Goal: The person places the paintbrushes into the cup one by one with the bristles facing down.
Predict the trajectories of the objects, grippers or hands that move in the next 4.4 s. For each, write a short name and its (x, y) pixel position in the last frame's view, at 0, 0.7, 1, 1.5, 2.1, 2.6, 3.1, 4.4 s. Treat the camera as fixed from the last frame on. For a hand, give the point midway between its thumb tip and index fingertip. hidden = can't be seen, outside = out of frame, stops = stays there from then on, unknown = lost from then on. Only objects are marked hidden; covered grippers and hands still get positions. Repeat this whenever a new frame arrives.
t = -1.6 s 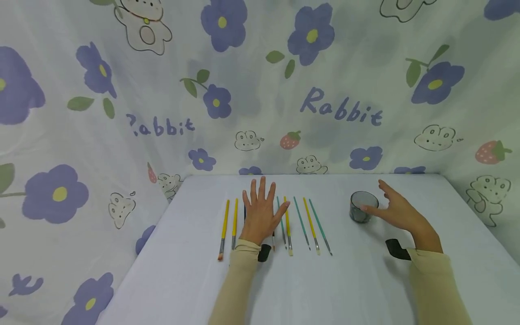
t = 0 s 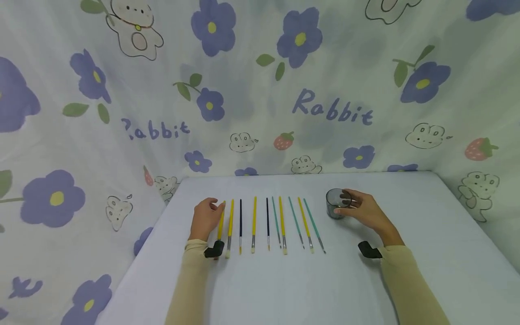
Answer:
yellow paintbrush with brown bristles: (221, 228) (221, 228) (219, 230) (216, 226) (232, 210) (257, 196) (279, 185) (317, 175)
left hand: (210, 204) (210, 226) (209, 228) (205, 217) (218, 200) (243, 188) (264, 177) (307, 169)

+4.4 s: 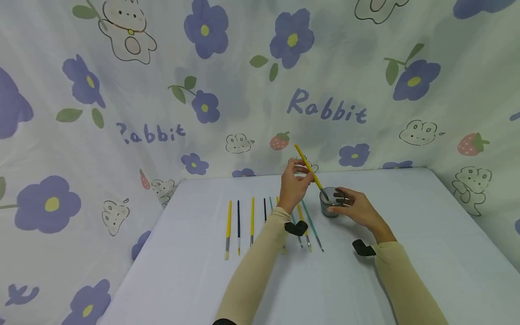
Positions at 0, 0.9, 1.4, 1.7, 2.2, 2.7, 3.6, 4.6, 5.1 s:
yellow paintbrush with brown bristles: (313, 174) (323, 182) stops
left hand: (303, 168) (314, 176) (308, 177) (297, 176) (255, 180) (224, 189) (217, 211) (217, 221) (215, 209)

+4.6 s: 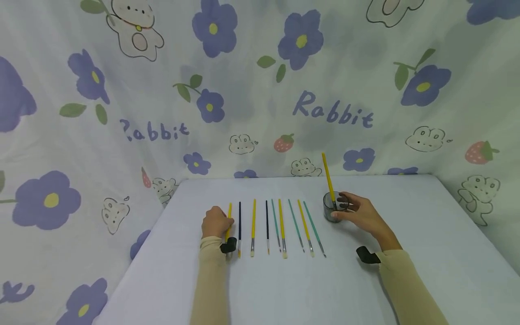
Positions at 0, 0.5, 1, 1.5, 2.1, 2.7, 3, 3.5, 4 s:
yellow paintbrush with pale bristles: (228, 231) (231, 223) (238, 213) (256, 201) (278, 192) (296, 181) (303, 176) (313, 176) (319, 180)
left hand: (218, 222) (216, 210) (222, 198) (237, 187) (257, 178) (276, 167) (285, 163) (296, 163) (307, 168)

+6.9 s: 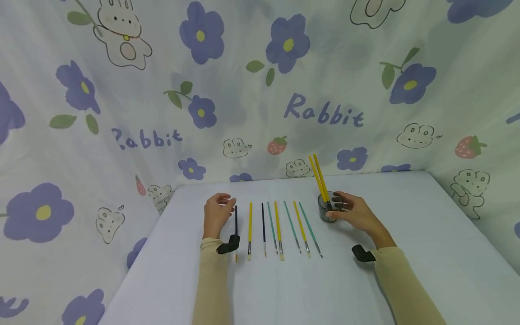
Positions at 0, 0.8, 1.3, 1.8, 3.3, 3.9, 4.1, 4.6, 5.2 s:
thin dark blue paintbrush: (236, 233) (236, 233) (236, 233) (237, 232) (243, 206) (255, 192) (262, 186) (285, 179) (303, 178)
left hand: (223, 199) (224, 217) (226, 223) (228, 223) (228, 194) (237, 183) (245, 177) (268, 170) (287, 167)

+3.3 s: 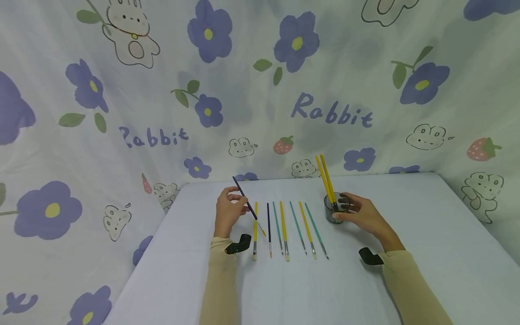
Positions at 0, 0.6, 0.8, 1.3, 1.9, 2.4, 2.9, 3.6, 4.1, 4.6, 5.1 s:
thin dark blue paintbrush: (249, 206) (261, 192) (269, 186) (292, 179) (310, 179) (317, 181) (321, 186) stops
left hand: (233, 194) (243, 183) (251, 177) (274, 170) (294, 167) (304, 171) (309, 176) (313, 180) (313, 180) (303, 180) (268, 186)

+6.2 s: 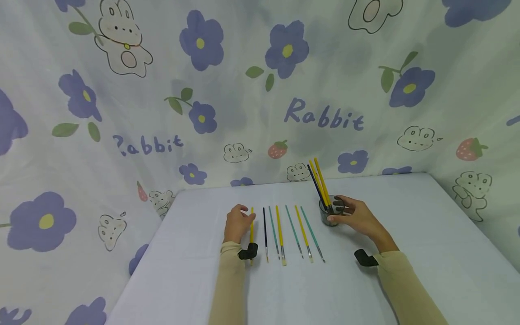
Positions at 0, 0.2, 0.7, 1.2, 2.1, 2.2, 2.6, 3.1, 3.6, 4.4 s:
yellow paintbrush with pale bristles: (252, 235) (252, 235) (252, 235) (249, 236) (258, 222) (260, 220) (267, 213) (272, 203) (283, 193) (300, 182)
left hand: (242, 214) (242, 218) (242, 225) (241, 229) (245, 206) (245, 204) (250, 198) (253, 190) (263, 179) (281, 169)

